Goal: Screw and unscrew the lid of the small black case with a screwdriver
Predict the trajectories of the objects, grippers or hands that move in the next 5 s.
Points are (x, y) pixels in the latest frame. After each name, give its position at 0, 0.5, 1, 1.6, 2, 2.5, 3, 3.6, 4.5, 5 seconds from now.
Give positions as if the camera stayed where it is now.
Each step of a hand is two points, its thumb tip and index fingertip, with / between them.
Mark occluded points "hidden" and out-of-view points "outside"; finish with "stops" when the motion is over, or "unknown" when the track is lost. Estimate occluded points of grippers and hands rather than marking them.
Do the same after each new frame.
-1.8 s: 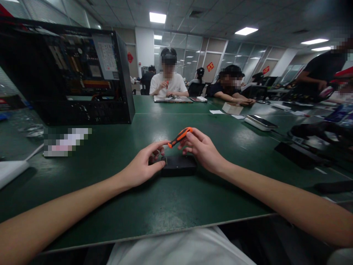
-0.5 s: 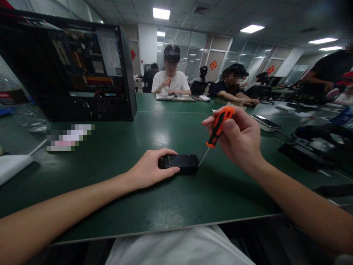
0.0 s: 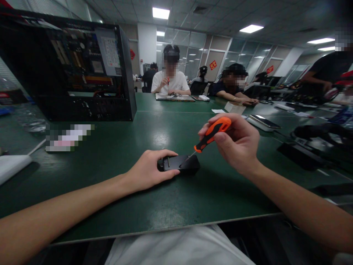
orange and black screwdriver: (204, 142) (204, 142) (204, 141) (203, 138) (205, 141) (201, 142) (192, 141) (194, 141) (189, 140) (198, 137)
left hand: (178, 172)/(179, 158) (179, 172)/(178, 158) (179, 172)/(178, 158) (178, 170)/(178, 158) (179, 171)/(179, 158) (178, 171)/(178, 159) (178, 171)/(179, 159) (179, 171)/(178, 158) (187, 174)/(186, 165) (190, 173)/(189, 162)
right hand: (214, 135)/(211, 124) (213, 136)/(210, 125) (211, 133)/(210, 123) (210, 130)/(211, 121) (212, 132)/(212, 122) (206, 135)/(201, 127) (195, 141)/(180, 141) (188, 143)/(178, 142) (185, 147)/(168, 130) (194, 136)/(188, 134)

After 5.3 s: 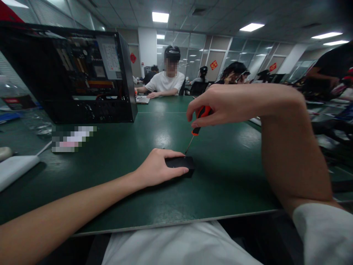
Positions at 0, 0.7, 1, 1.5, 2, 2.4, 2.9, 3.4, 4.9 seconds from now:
orange and black screwdriver: (197, 127) (195, 131) (196, 131) (195, 130) (192, 130) (192, 131) (191, 130) (193, 130) (198, 131)
right hand: (194, 125)/(192, 126) (190, 131)/(186, 129) (194, 135)/(183, 133) (191, 130)/(183, 131) (189, 128)/(178, 132) (191, 126)/(181, 129) (193, 130)/(182, 132) (192, 131)/(184, 130) (196, 134)/(186, 127)

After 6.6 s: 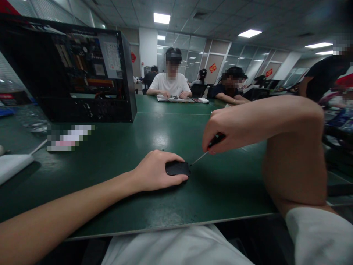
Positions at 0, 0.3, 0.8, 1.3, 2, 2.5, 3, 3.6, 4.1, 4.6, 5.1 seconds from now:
orange and black screwdriver: (212, 146) (210, 145) (205, 145) (197, 153) (199, 159) (202, 155) (195, 157) (194, 157) (192, 156) (190, 155) (190, 153)
flat black case lid: (176, 168) (177, 168) (177, 169) (176, 168) (176, 166) (177, 165) (175, 164) (175, 161) (176, 162) (175, 162) (167, 140)
left hand: (186, 179)/(186, 166) (187, 179)/(186, 165) (187, 179)/(186, 164) (188, 177)/(186, 165) (187, 175)/(186, 163) (186, 175)/(185, 161) (182, 175)/(183, 160) (174, 171)/(175, 160) (175, 172)/(176, 159) (175, 171)/(177, 159) (166, 143)/(165, 150)
right hand: (208, 153)/(212, 152) (209, 153)/(210, 156) (205, 153)/(202, 152) (197, 159)/(196, 161) (195, 169)/(199, 169) (196, 162)/(202, 163) (190, 167)/(191, 163) (191, 164)/(180, 158) (192, 160)/(180, 156) (190, 161)/(180, 157) (190, 157)/(184, 154)

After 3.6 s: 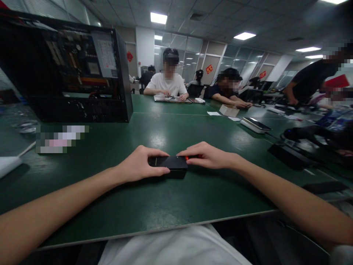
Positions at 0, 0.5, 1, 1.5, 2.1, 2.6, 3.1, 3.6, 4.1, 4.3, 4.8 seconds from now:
small black case with green circuit board: (171, 168) (172, 168) (172, 168) (170, 168) (170, 168) (169, 169) (171, 167) (241, 121) (256, 136) stops
flat black case lid: (171, 162) (172, 163) (171, 163) (163, 140) (157, 153) (157, 151) (163, 145) (168, 148) (171, 151) (172, 151) (174, 157)
left hand: (170, 172)/(171, 160) (171, 172)/(172, 160) (171, 172)/(173, 160) (162, 144)/(161, 151) (158, 147)/(154, 151) (158, 147)/(155, 151) (160, 148)/(159, 146) (161, 152)/(163, 147) (164, 153)/(162, 151) (165, 153)/(163, 152) (168, 160)/(172, 158)
right hand: (187, 164)/(176, 158) (188, 160)/(176, 157) (186, 161)/(176, 158) (186, 157)/(180, 154) (185, 156)/(179, 152) (178, 169)/(173, 154) (173, 173)/(166, 157) (239, 120)/(243, 119) (253, 134)/(261, 134) (252, 131)/(259, 130) (179, 161)/(169, 157)

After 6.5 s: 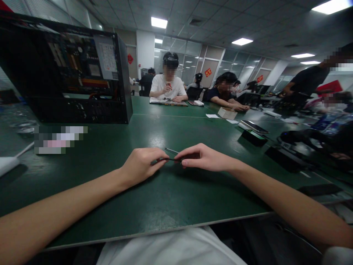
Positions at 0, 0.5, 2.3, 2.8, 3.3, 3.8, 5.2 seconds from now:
orange and black screwdriver: (184, 155) (184, 155) (184, 155) (184, 155) (184, 155) hidden (193, 139)
flat black case lid: (173, 159) (255, 125) hidden (254, 133) (254, 133) (254, 133) hidden
small black case with lid: (285, 159) (285, 159) hidden hidden (270, 147) (175, 169) (177, 168)
left hand: (165, 162)/(169, 161) (164, 160)/(167, 158) (164, 164)/(168, 161) (164, 165)/(167, 165) (164, 165)/(167, 165) (172, 172)/(176, 155) (179, 174)/(180, 161)
right hand: (180, 167)/(172, 162) (254, 122)/(257, 122) unknown

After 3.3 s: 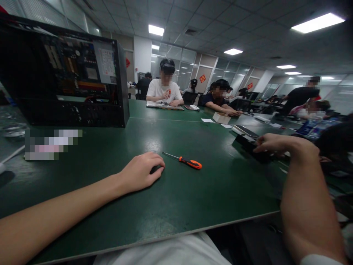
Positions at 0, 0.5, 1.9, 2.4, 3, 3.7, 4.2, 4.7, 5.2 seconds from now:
orange and black screwdriver: (184, 160) hidden (192, 144) (190, 148) (190, 148) (186, 149) (186, 149) (180, 148) (185, 149)
small black case with lid: (263, 153) (173, 174) stops
left hand: (162, 169)/(165, 170) (170, 177)/(174, 159) (177, 179)/(178, 166) (177, 180)/(178, 168) stops
right hand: (249, 145)/(255, 142) (182, 185)/(180, 173) (192, 139)/(191, 134) (189, 142)/(186, 136) (189, 142)/(186, 138) (184, 154)/(180, 151) (184, 150)/(170, 135) (178, 148)/(166, 132) (186, 149)/(173, 140)

